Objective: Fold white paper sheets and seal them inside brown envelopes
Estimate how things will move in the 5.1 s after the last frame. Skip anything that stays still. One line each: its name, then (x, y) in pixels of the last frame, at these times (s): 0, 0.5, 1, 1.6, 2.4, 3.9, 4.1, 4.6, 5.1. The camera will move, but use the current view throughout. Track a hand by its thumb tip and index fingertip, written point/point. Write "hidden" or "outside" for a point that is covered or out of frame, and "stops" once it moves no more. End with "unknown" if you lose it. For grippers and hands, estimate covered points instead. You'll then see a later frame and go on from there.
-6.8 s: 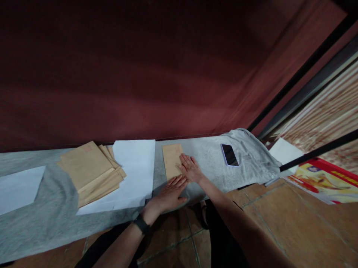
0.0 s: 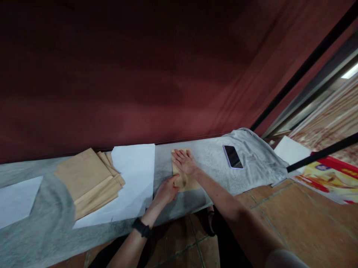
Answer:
left hand: (177, 189)/(180, 176) (180, 188)/(181, 183) (176, 176)/(177, 174) (192, 164)/(192, 155) (193, 189)/(196, 178) (192, 163)/(192, 155) (191, 166)/(192, 158) (191, 179)/(194, 168) (200, 198)/(198, 186)
right hand: (175, 162)/(172, 155) (179, 178)/(175, 172) (184, 193)/(182, 180) (191, 188)/(186, 188) (197, 170)/(196, 172) (194, 185)/(194, 189) (194, 184)/(193, 189) (196, 186)/(197, 189) (187, 171)/(183, 167)

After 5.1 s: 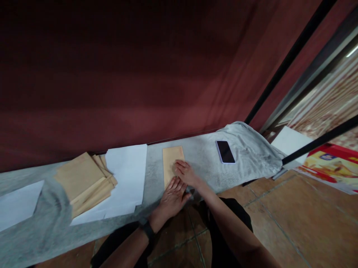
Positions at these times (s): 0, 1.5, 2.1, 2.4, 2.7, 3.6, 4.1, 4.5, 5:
left hand: (189, 195)/(188, 183) (180, 170)/(176, 160) (178, 172)/(171, 161) (177, 177)/(178, 164) (178, 178)/(179, 165) (174, 173)/(172, 162) (170, 170)/(168, 161) (177, 171)/(179, 162) (182, 161)/(184, 152)
right hand: (176, 169)/(173, 166) (178, 168)/(180, 158) (183, 169)/(183, 161) (174, 173)/(172, 163) (174, 172)/(174, 163) (179, 169)/(181, 160) (180, 174)/(180, 164) (171, 192)/(172, 180) (177, 188)/(170, 190)

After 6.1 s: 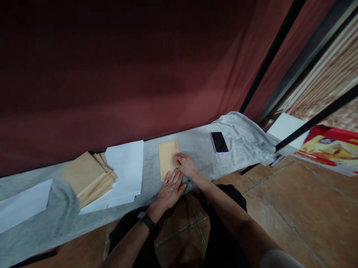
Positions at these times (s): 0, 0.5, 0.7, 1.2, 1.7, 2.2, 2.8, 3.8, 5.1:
left hand: (185, 186)/(184, 174) (187, 191)/(185, 176) (177, 181)/(176, 172) (169, 176)/(167, 169) (163, 174)/(163, 164) (163, 169)/(164, 160) (161, 168)/(164, 158) (178, 164)/(181, 154) (184, 196)/(186, 178)
right hand: (177, 161)/(173, 159) (174, 159)/(173, 152) (178, 156)/(177, 151) (182, 155)/(180, 157) (180, 158)/(180, 156) (172, 166)/(174, 156) (172, 168)/(172, 158) (179, 159)/(174, 163) (171, 158)/(169, 151)

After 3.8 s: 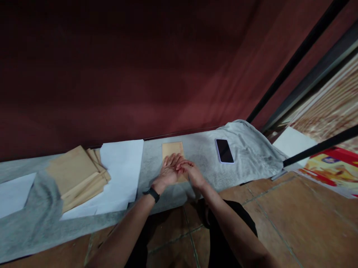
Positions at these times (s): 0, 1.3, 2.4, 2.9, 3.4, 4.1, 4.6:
left hand: (179, 170)/(183, 159) (183, 208)/(187, 187) (178, 184)/(181, 178) (180, 184)/(182, 178) (184, 184)/(184, 173) (189, 202)/(188, 181) (190, 205)/(192, 187)
right hand: (181, 166)/(176, 169) (172, 163)/(171, 154) unknown

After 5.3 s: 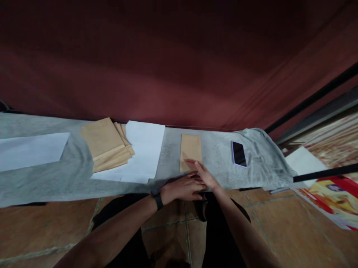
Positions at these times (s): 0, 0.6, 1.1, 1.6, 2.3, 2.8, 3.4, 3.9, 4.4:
brown envelope: (191, 153) (191, 152) (191, 152) (191, 152) (192, 147) (193, 149) (194, 151) (194, 150) (196, 148)
left hand: (203, 200)/(208, 192) (186, 164)/(190, 154) (189, 163)/(186, 152) (190, 172)/(191, 162) (186, 165)/(193, 156) (184, 168)/(193, 160) (187, 172)/(195, 164) (185, 172)/(194, 164) (182, 166)/(194, 156)
right hand: (196, 162)/(187, 162) (191, 165)/(193, 156) (195, 162)/(198, 153) (204, 158)/(200, 159) (201, 155)/(202, 151) (201, 160)/(202, 154) (205, 159)/(204, 155) (195, 150)/(199, 144) (210, 155)/(206, 159)

